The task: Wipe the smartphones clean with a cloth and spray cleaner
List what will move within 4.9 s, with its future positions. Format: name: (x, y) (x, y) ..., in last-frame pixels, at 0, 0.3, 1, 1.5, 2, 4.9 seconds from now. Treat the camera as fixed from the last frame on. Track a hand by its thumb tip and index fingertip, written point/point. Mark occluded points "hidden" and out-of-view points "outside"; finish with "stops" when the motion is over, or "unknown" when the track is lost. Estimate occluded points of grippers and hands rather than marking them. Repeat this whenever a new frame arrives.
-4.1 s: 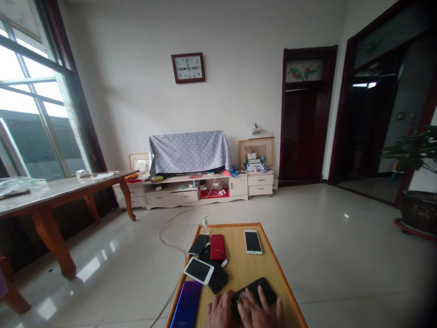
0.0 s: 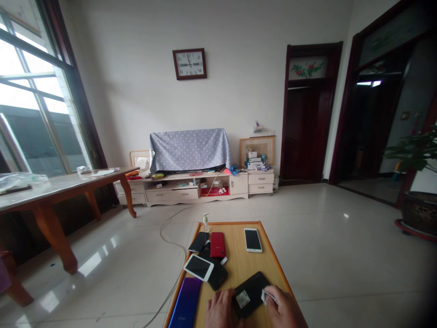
small white wiping cloth: (266, 296) (261, 290) (254, 289) (252, 287) (247, 286) (256, 284)
right hand: (269, 297)/(265, 295) (266, 288)/(262, 292) (251, 301)/(248, 292) (249, 302)/(246, 290) (245, 299)/(241, 289) (258, 293)/(255, 284)

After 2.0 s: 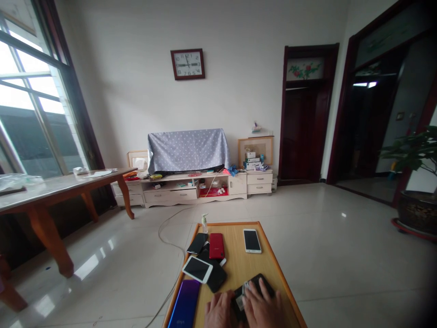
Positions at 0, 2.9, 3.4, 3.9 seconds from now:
small white wiping cloth: (247, 288) (255, 286) (248, 287) (237, 288)
left hand: (237, 326)/(235, 297) (237, 326)/(234, 296) (238, 326)/(234, 296) (235, 317)/(232, 294)
right hand: (245, 302)/(240, 291) (258, 295)/(254, 285) (252, 295)/(248, 287) (241, 296)/(236, 288)

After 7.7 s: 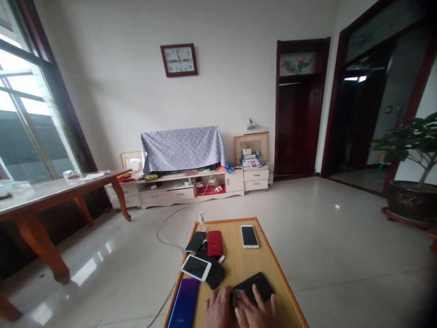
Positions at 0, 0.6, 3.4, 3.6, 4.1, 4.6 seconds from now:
small white wiping cloth: hidden (234, 299) hidden (247, 283) (246, 278) (246, 279)

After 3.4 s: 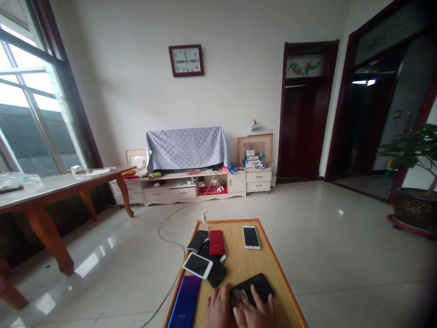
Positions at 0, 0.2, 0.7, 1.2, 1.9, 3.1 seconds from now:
small white wiping cloth: hidden (249, 282) (248, 277) (248, 278) (239, 304) (257, 287)

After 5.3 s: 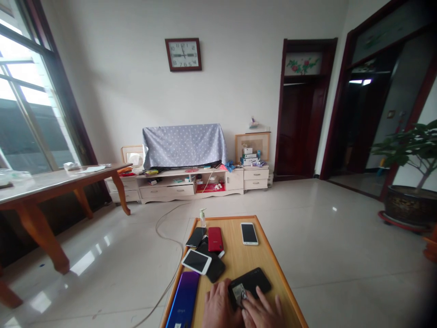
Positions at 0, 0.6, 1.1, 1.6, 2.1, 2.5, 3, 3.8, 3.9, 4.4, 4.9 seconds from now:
black smartphone with white sticker: (249, 287) (249, 287) (250, 287) (250, 289) (252, 287) (252, 284) (252, 281) (257, 278) (258, 279) (260, 280) (260, 273)
small white wiping cloth: (243, 296) (239, 285) (235, 303) (246, 302) (257, 300) (266, 285) (253, 284) (268, 267) (271, 263) (271, 264) (272, 256)
left hand: (236, 309)/(231, 283) (238, 306)/(232, 284) (231, 310)/(231, 284) (237, 312)/(232, 285) (239, 311)/(235, 285) (242, 308)/(237, 284) (242, 305)/(238, 282) (249, 307)/(243, 283) (251, 310)/(243, 283) (256, 308)/(252, 289) (249, 296)/(249, 287)
right hand: (245, 309)/(241, 300) (240, 296)/(234, 291) (237, 308)/(230, 304) unknown

